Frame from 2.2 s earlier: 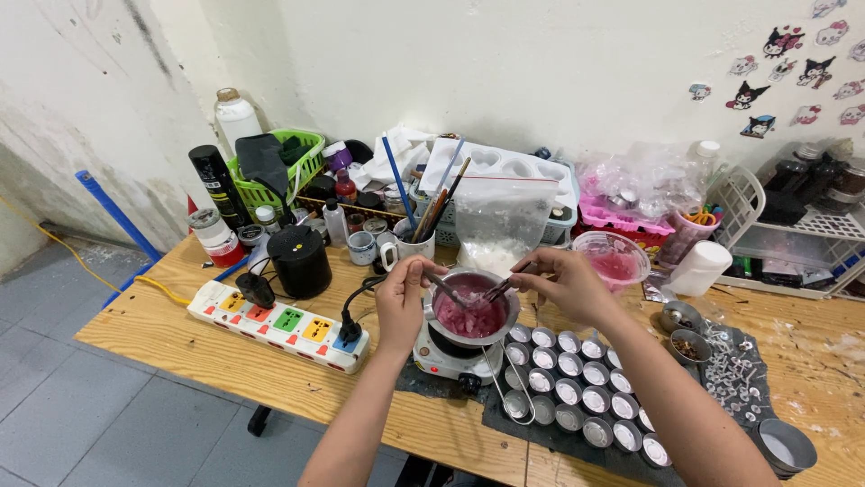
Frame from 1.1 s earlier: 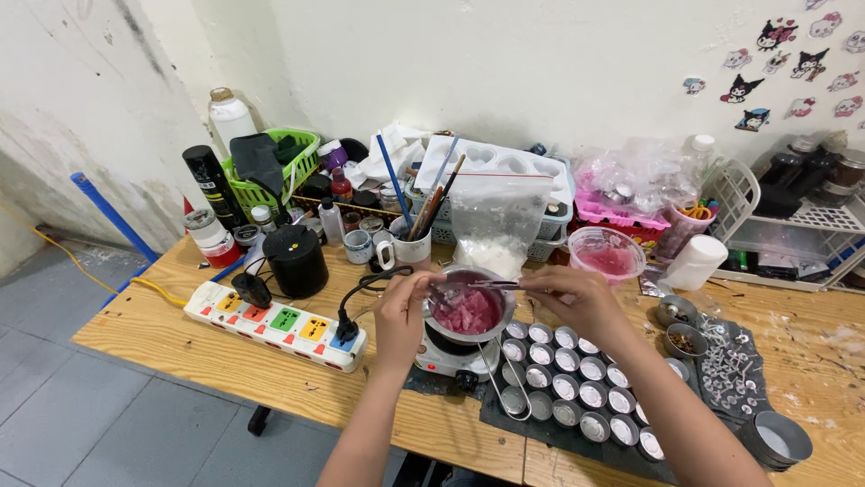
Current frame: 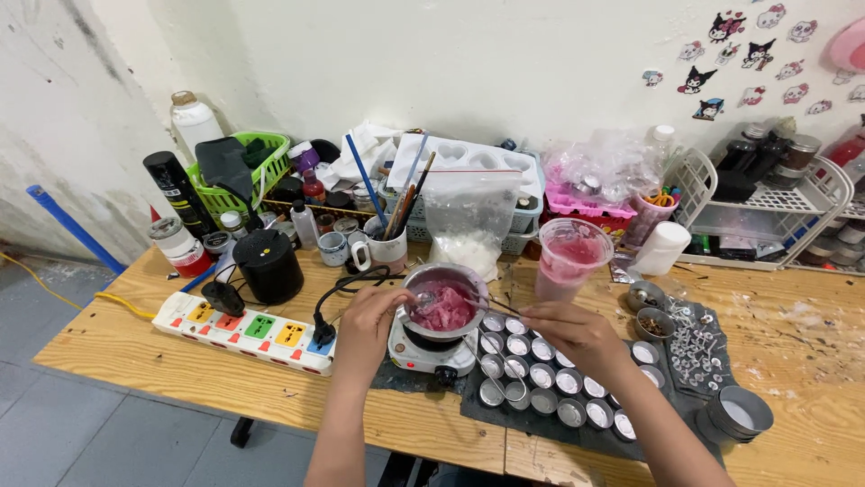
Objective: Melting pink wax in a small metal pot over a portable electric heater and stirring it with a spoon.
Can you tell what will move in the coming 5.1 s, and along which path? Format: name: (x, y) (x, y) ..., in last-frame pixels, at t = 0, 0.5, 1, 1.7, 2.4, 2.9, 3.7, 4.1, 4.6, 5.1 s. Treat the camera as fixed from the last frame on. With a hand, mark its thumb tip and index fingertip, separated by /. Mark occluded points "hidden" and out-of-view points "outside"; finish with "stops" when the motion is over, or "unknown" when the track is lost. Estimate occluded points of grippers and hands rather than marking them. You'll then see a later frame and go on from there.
metal spoon: (415, 300) (417, 299) (423, 295) (461, 298) (445, 287) (449, 280) (448, 296) (460, 297) stops
long metal tweezers: (503, 310) (692, 342) (683, 383) (674, 390) stops
left hand: (401, 303)/(410, 295) (415, 311)/(422, 301) (398, 288)/(408, 283) (460, 301)/(458, 291) (515, 371)/(533, 377) (510, 353)/(528, 355) (444, 368)/(450, 388) (418, 364)/(424, 364) (399, 362)/(387, 342) (406, 347)/(389, 328)
right hand: (539, 335)/(526, 322) (703, 369)/(707, 346) (694, 429)/(688, 407) (476, 330)/(474, 299) (451, 267)/(449, 272) (474, 284)/(465, 275) (469, 311)/(458, 299) (478, 287)/(474, 286) (475, 317)/(462, 308) (476, 313)/(466, 304)

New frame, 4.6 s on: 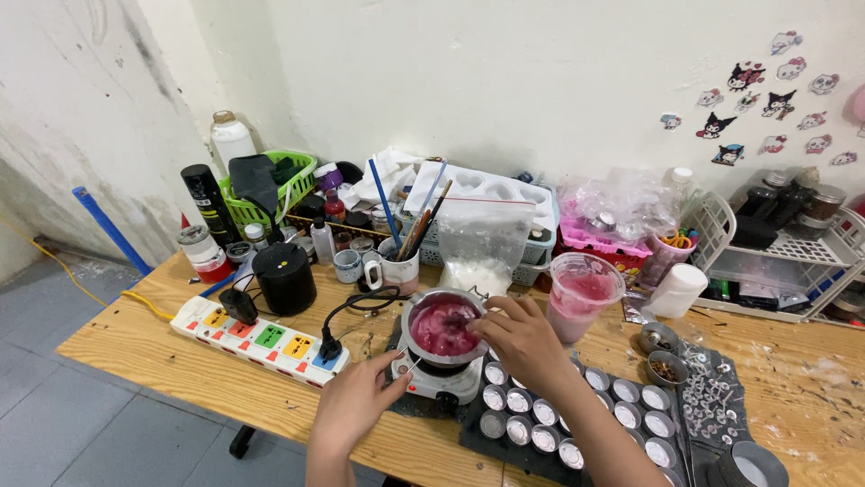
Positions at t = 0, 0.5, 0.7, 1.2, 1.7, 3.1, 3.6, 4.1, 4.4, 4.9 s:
metal spoon: (465, 323) (470, 320) (463, 320) (465, 317) (470, 318) (482, 314) (494, 312) (482, 316) (478, 318) (488, 324)
left hand: (408, 377)/(398, 357) (416, 363)/(401, 343) (425, 365)/(406, 346) (427, 376)/(413, 354) (437, 387)/(424, 374) (467, 370)/(501, 393) (465, 374)/(503, 395) stops
right hand: (486, 339)/(474, 329) (487, 336)/(478, 326) (480, 340)/(467, 329) (484, 335)/(471, 323) (491, 330)/(481, 320) (495, 318)/(493, 315) (515, 298)/(504, 300) (501, 331)/(494, 318) (501, 333)/(492, 320) (504, 307)/(495, 315)

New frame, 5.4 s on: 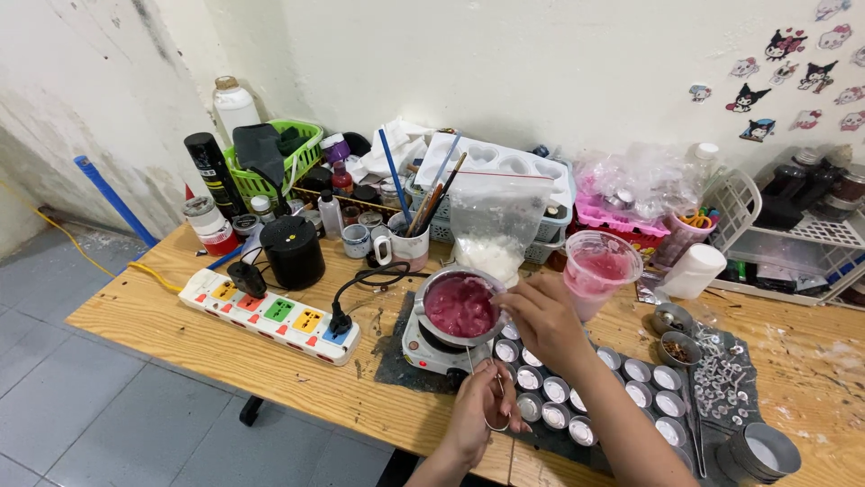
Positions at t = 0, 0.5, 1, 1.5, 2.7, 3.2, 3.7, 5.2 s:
small metal pot with wire handle: (461, 306) (460, 304) (459, 294) (442, 302) (448, 305) (448, 305) (462, 298) (460, 299)
metal spoon: (487, 294) (496, 300) (470, 303) (473, 295) (481, 305) (485, 289) (486, 296) (494, 288)
left hand: (484, 363)/(503, 374) (465, 374)/(460, 370) (425, 332)/(408, 326) (394, 335)/(381, 329) (431, 359)/(421, 366) (460, 366)/(471, 374) (474, 346)/(498, 366) (489, 343)/(508, 361)
right hand: (505, 303)/(500, 295) (515, 287)/(505, 290) (488, 315)/(483, 305) (491, 307)/(488, 299) (495, 299)/(490, 297) (510, 285)/(498, 282) (501, 298)/(497, 293) (518, 280)/(507, 278)

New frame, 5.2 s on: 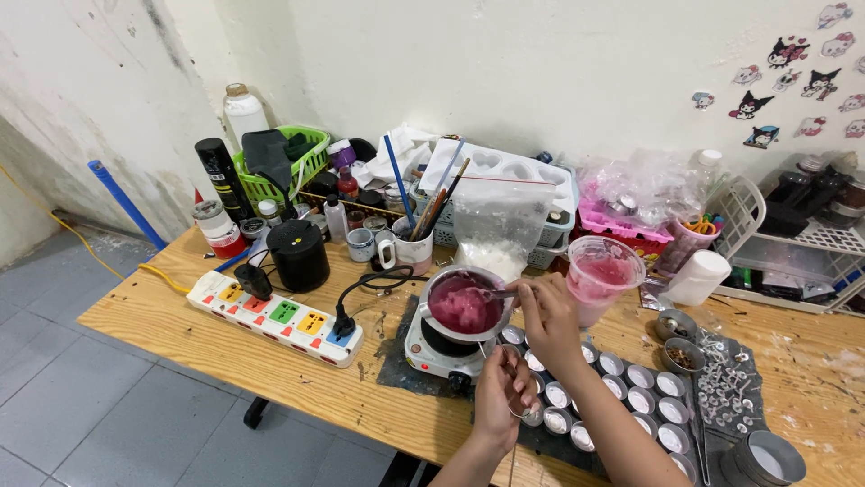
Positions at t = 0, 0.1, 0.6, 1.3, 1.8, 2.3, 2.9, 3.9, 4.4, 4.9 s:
metal spoon: (499, 294) (491, 291) (485, 308) (501, 296) (501, 285) (494, 302) (503, 293) (500, 303) (496, 286) (493, 294)
right hand: (523, 285)/(512, 284) (515, 295)/(507, 293) (499, 314)/(497, 309) (531, 283)/(515, 285) (532, 289)/(523, 288) (513, 295)/(507, 297) (529, 281)/(517, 285) (529, 284)/(514, 290) (523, 286)/(515, 286) (510, 304)/(507, 298)

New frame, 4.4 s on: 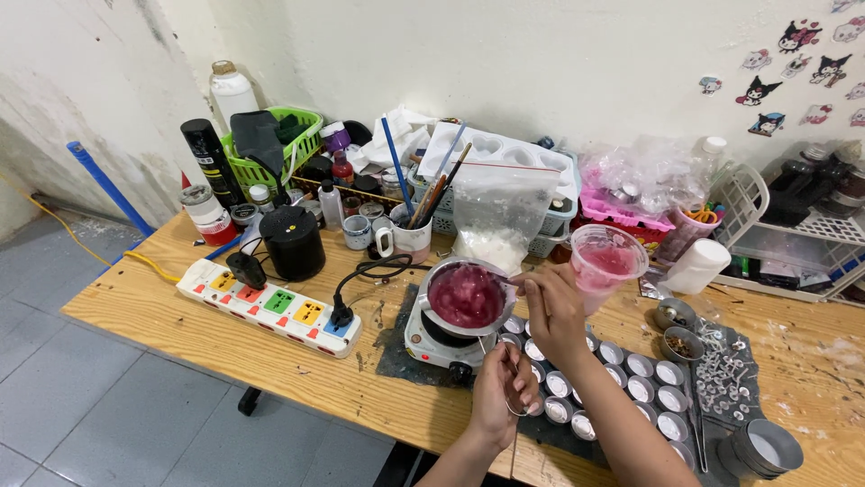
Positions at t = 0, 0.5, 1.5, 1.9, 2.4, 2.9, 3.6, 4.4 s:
metal spoon: (499, 279) (495, 287) (499, 281) (490, 293) (488, 311) (482, 314) (493, 291) (480, 314)
right hand: (527, 279)/(518, 280) (513, 298)/(509, 291) (524, 289)/(518, 288) (510, 311)/(502, 300) (508, 327)/(499, 317) (505, 322)/(498, 315) (508, 305)/(504, 299) (504, 317)/(499, 311)

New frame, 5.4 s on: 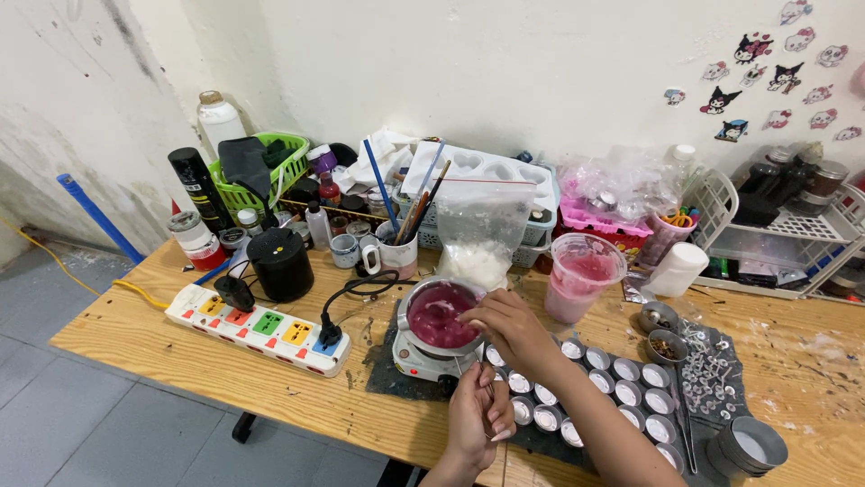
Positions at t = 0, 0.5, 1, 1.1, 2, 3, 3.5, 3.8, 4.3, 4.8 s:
metal spoon: (454, 311) (457, 306) (468, 299) (461, 304) (465, 302) (465, 301) (466, 306) (451, 308) (468, 301) (477, 317)
right hand: (473, 327)/(466, 319) (473, 323)/(465, 311) (483, 317)/(480, 310) (480, 320)/(475, 313) (483, 315)/(481, 310) (482, 316)/(480, 311) (484, 314)/(483, 311) (469, 325)/(462, 315) (484, 316)/(481, 310) (502, 293)/(487, 304)

